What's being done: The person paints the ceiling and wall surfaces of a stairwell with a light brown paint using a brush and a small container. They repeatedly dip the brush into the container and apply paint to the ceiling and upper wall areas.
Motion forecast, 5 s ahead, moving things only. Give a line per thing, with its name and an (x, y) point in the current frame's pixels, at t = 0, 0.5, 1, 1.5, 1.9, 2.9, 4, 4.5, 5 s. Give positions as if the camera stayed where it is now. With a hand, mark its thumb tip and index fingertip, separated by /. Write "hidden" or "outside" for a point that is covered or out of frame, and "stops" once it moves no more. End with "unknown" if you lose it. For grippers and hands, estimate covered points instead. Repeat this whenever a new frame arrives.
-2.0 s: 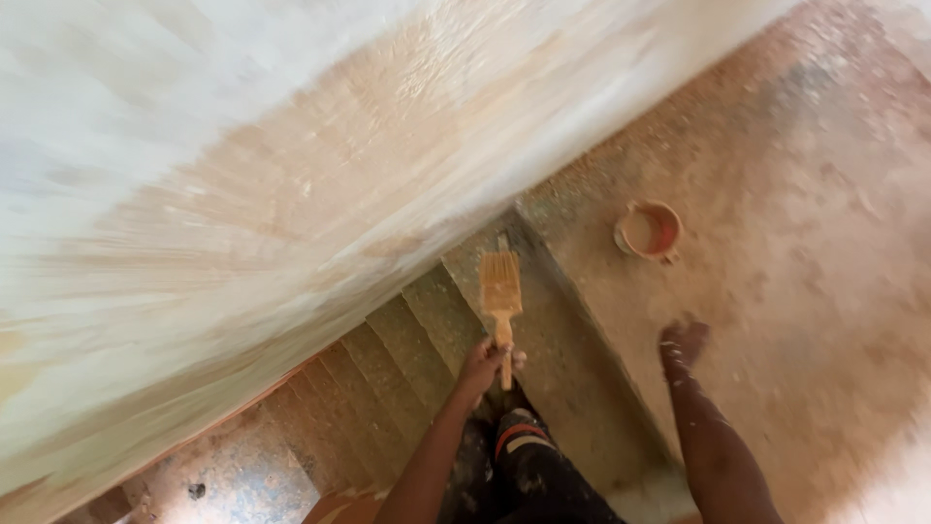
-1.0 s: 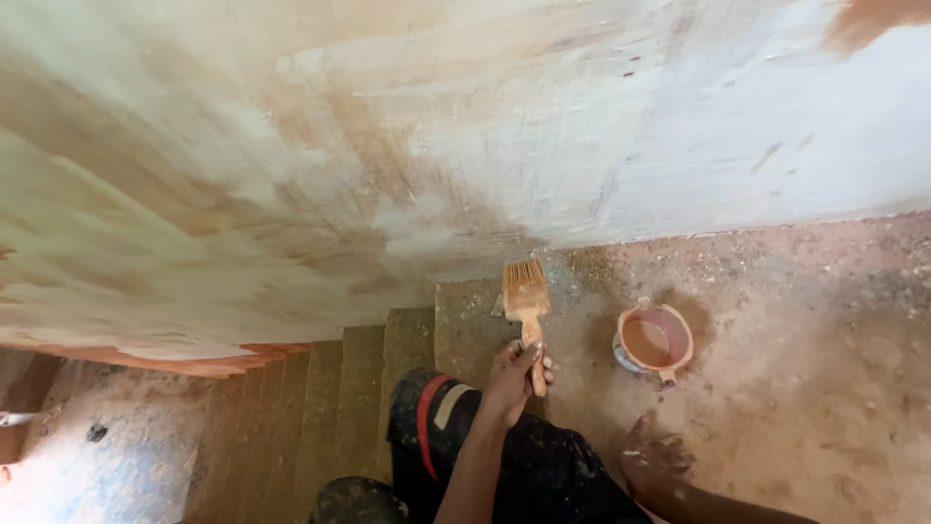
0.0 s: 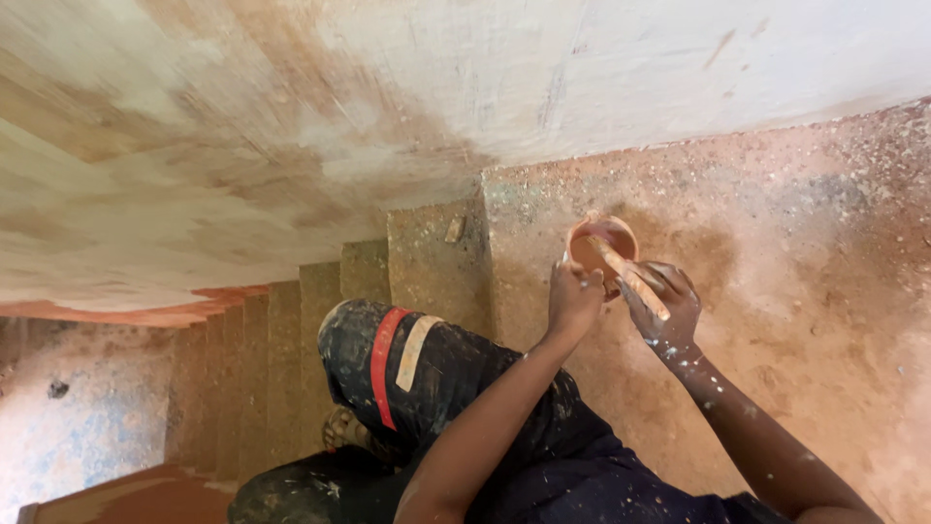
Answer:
wooden-handled paintbrush: (617, 265) (609, 253) (660, 246) (675, 255) (669, 251) (697, 261) hidden (714, 102) (704, 163)
left hand: (596, 267)/(583, 270) (578, 261)/(564, 258) (569, 243)/(557, 241) (551, 239)/(543, 238) (538, 241)/(526, 237) (561, 257)/(561, 256) (539, 271)/(541, 244) (501, 273)/(499, 255) (523, 293)/(518, 273)
right hand: (622, 280)/(629, 267) (602, 257)/(615, 247) (650, 240)/(661, 240) (674, 253)/(685, 253) (669, 246)/(677, 248) (699, 264)/(705, 259) unknown

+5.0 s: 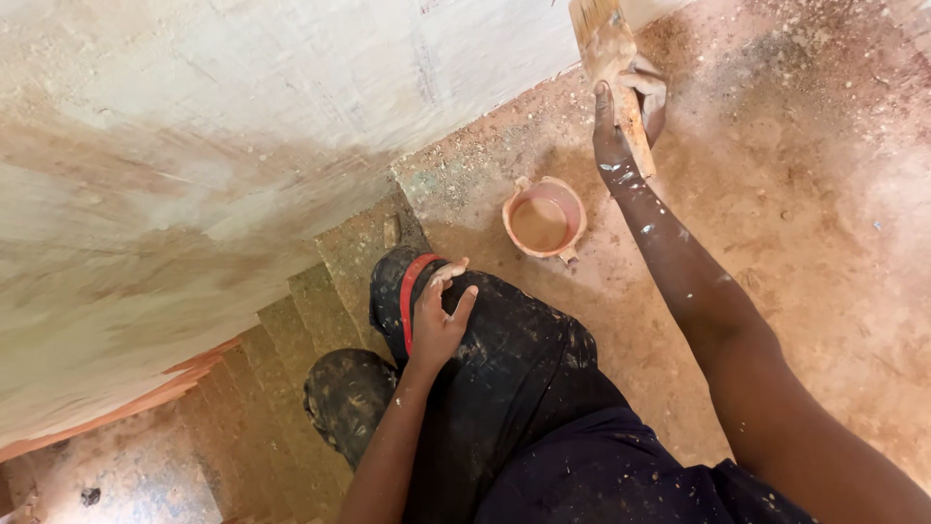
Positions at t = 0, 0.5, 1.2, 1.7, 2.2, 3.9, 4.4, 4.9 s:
wooden-handled paintbrush: (617, 76) (598, 73) (605, 82) (493, 128) (331, 211) hidden hidden hidden
left hand: (473, 288)/(461, 268) (488, 295)/(476, 283) (483, 294)/(472, 280) (390, 301)/(376, 301) (343, 319)/(327, 324) (258, 143)/(192, 108) (310, 171)/(265, 139) (303, 222)/(261, 194)
right hand: (598, 84)/(622, 78) (584, 77)/(599, 72) (610, 77)/(611, 70) (495, 119)/(497, 110) (319, 202)/(321, 193) unknown

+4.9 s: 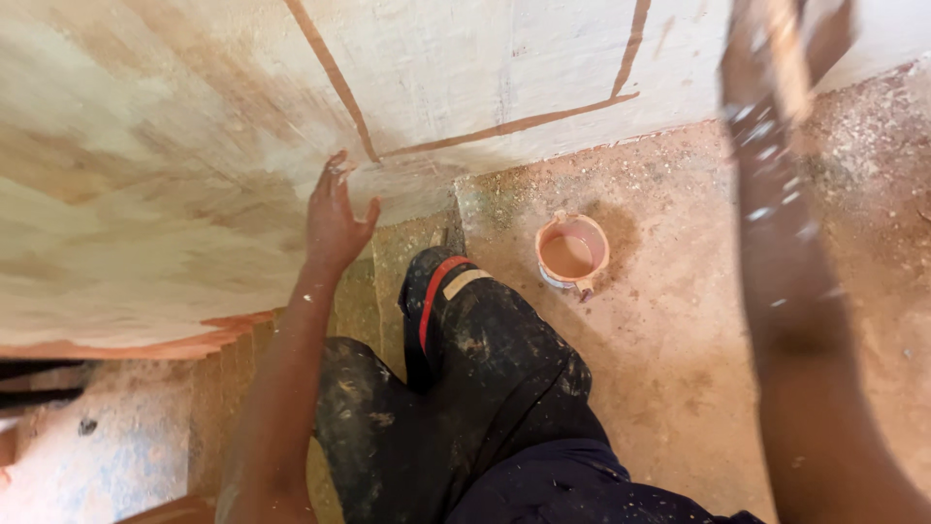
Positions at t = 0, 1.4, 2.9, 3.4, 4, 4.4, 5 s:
wooden-handled paintbrush: hidden (428, 194) (399, 204) (425, 200) (419, 198) (395, 200) (410, 202)
left hand: (376, 198)/(353, 164) (431, 192)/(452, 191) (349, 160)/(345, 157) (344, 149)/(344, 157) (345, 163)/(358, 181) (343, 169)/(351, 184) (354, 161)/(371, 182)

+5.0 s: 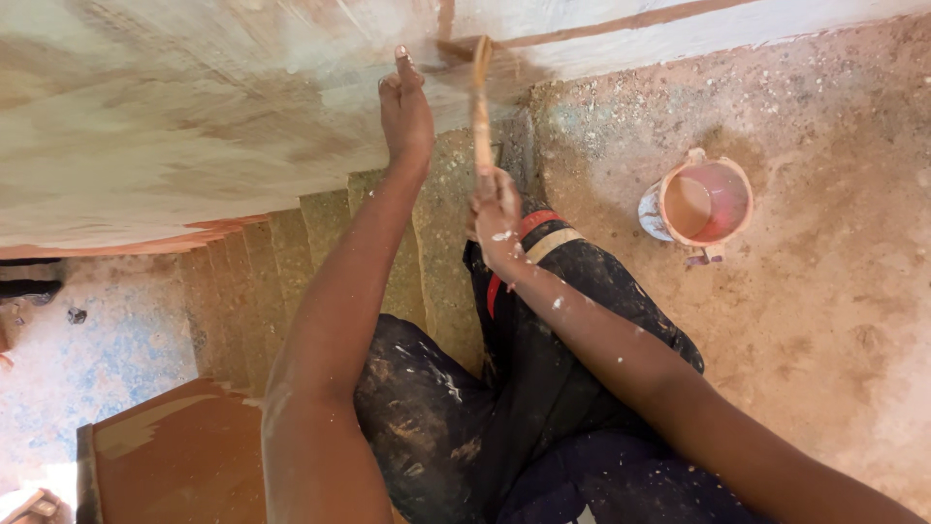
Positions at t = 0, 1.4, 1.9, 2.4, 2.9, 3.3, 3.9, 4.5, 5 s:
wooden-handled paintbrush: (480, 112) (497, 112) (468, 112) (523, 107) (446, 122) (525, 112) (469, 115) (446, 140) (511, 110)
left hand: (401, 46)/(416, 75) (358, 48)/(374, 73) (360, 38)/(372, 73) (375, 29)/(396, 59) (372, 35)/(395, 62) (376, 37)/(397, 62) (375, 36)/(399, 66) stops
right hand: (487, 162)/(476, 166) (498, 161)/(483, 168) (473, 159)/(464, 159) (513, 161)/(499, 158) (459, 171)/(450, 175) (515, 160)/(501, 158) (478, 172)/(468, 173) (464, 176)/(455, 172) (511, 159)/(496, 154)

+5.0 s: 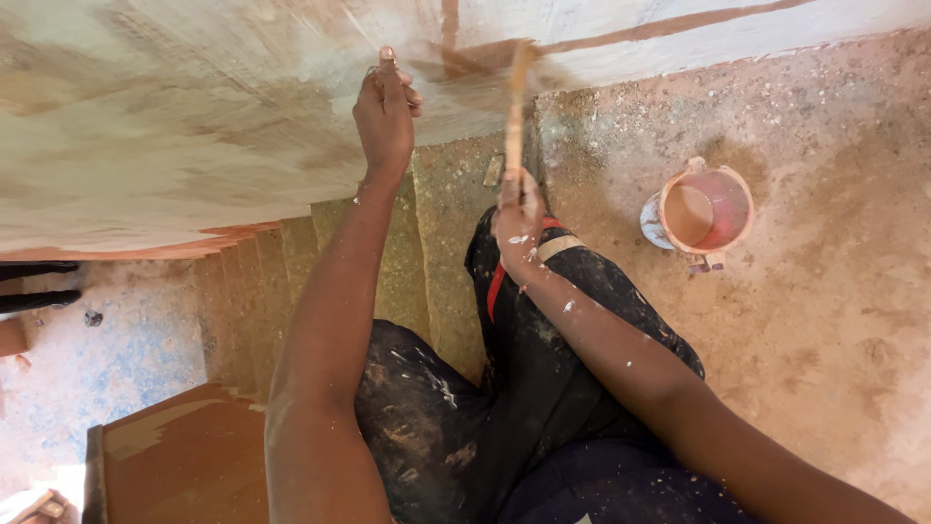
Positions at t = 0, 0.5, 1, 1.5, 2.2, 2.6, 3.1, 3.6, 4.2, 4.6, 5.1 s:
wooden-handled paintbrush: (515, 119) (531, 119) (450, 149) (532, 117) (506, 123) (546, 121) (472, 138) (554, 116) (575, 113) (535, 115) (620, 117)
left hand: (387, 50)/(409, 80) (380, 52)/(403, 81) (376, 50)/(401, 82) (370, 52)/(396, 81) (412, 76)/(400, 90) (402, 79)/(393, 96) (410, 78)/(391, 77) (419, 76)/(394, 81) (423, 74)/(386, 67) (451, 130)/(417, 102) (479, 137)/(455, 118)
right hand: (514, 166)/(500, 161) (518, 171)/(530, 145) (470, 182)/(484, 150) (509, 174)/(526, 152) (497, 177)/(511, 153) (516, 175)/(534, 155) (480, 190)/(494, 166) (528, 172)/(550, 157) (546, 164)/(569, 153) (526, 163)/(541, 154) (586, 158)/(611, 140)

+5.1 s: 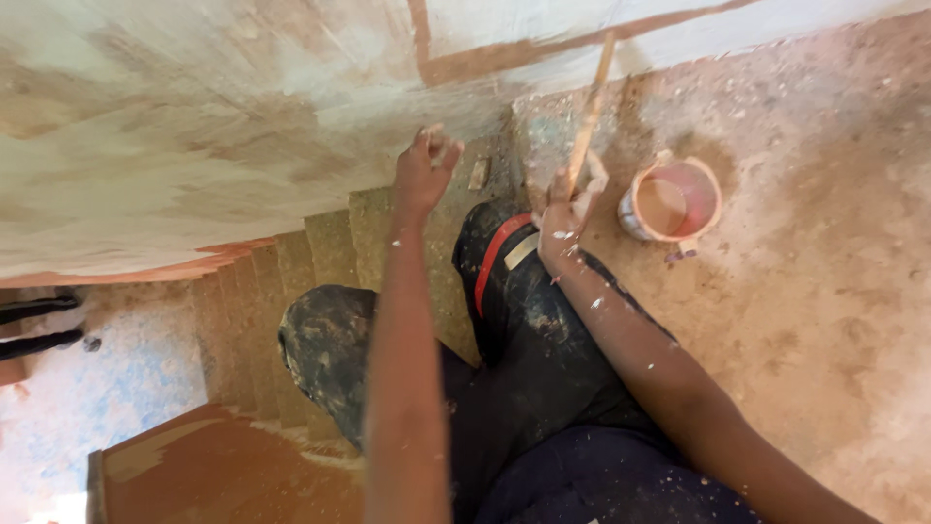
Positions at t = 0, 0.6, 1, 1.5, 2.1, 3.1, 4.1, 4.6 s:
wooden-handled paintbrush: (589, 116) (543, 119) (538, 113) (580, 114) (519, 127) (501, 131) (586, 114) (535, 120)
left hand: (459, 142)/(436, 125) (473, 144)/(462, 123) (479, 147)/(478, 122) (465, 147)/(487, 125) (451, 154)/(481, 133) (451, 158)/(490, 142) (519, 149)/(533, 145) (489, 164)/(454, 139)
right hand: (560, 157)/(583, 139) (531, 168)/(550, 139) (527, 154)/(547, 120) (559, 155)/(576, 136) (518, 166)/(533, 136) (514, 176)/(525, 147) (562, 155)/(578, 136) (537, 162)/(544, 134)

